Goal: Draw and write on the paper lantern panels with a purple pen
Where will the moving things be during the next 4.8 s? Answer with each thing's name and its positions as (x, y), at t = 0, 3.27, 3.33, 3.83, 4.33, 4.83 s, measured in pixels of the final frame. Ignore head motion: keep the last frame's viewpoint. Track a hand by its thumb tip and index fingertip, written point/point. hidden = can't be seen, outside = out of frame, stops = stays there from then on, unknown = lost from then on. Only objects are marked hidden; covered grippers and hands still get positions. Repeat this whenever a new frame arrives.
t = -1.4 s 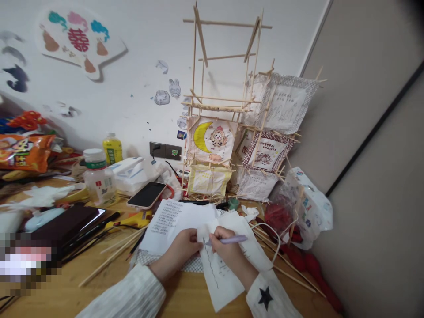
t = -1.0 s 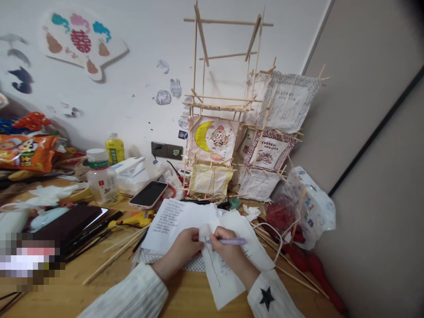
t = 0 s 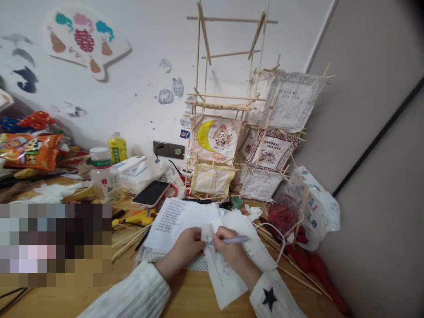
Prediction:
left hand: (206, 247)/(212, 241) (207, 254)/(212, 248) (207, 254)/(212, 247) (209, 254)/(212, 248) (206, 253)/(212, 246) (213, 256)/(216, 248)
right hand: (214, 236)/(219, 246) (215, 238)/(221, 249) (215, 239)/(221, 249) (215, 239)/(221, 249) (217, 236)/(222, 246) (221, 231)/(225, 242)

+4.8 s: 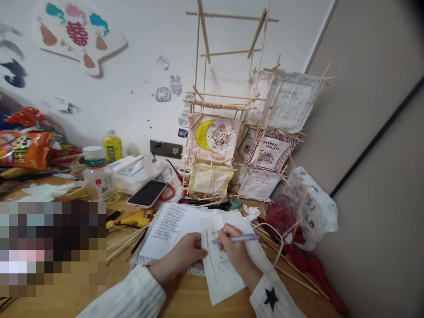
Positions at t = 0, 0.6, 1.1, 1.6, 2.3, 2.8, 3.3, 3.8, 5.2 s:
left hand: (211, 258)/(214, 249) (207, 256)/(210, 250) (208, 256)/(212, 250) (204, 255)/(211, 249) (205, 255)/(211, 249) (205, 247)/(205, 243) (206, 254)/(212, 249) stops
right hand: (219, 232)/(223, 243) (214, 239)/(219, 249) stops

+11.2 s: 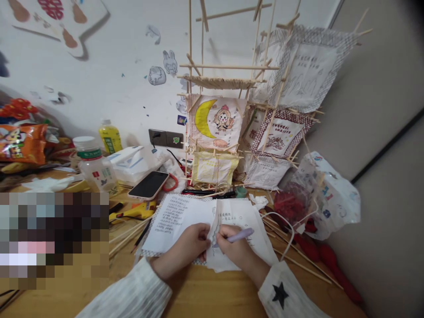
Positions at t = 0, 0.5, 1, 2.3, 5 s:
purple pen: (236, 237) (235, 233) (235, 236) (234, 238) (264, 223)
white paper panel with mountain drawing: (240, 237) (237, 234) (237, 235) (238, 235) (219, 222)
left hand: (209, 245)/(211, 241) (212, 244)/(213, 236) (211, 245)/(212, 238) (208, 244)/(213, 238) (205, 208)/(206, 213)
right hand: (217, 235)/(224, 244) (219, 230)/(224, 241) (217, 234)/(224, 244) (216, 237)/(223, 246) (241, 208)/(234, 203)

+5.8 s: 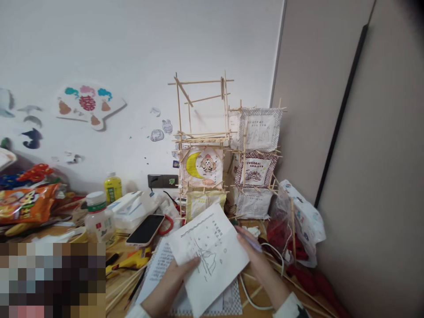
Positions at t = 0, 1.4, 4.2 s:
purple pen: (250, 241) (245, 271) (246, 260)
right hand: (238, 239)/(234, 232) (227, 250)/(227, 235) (234, 247)/(230, 241)

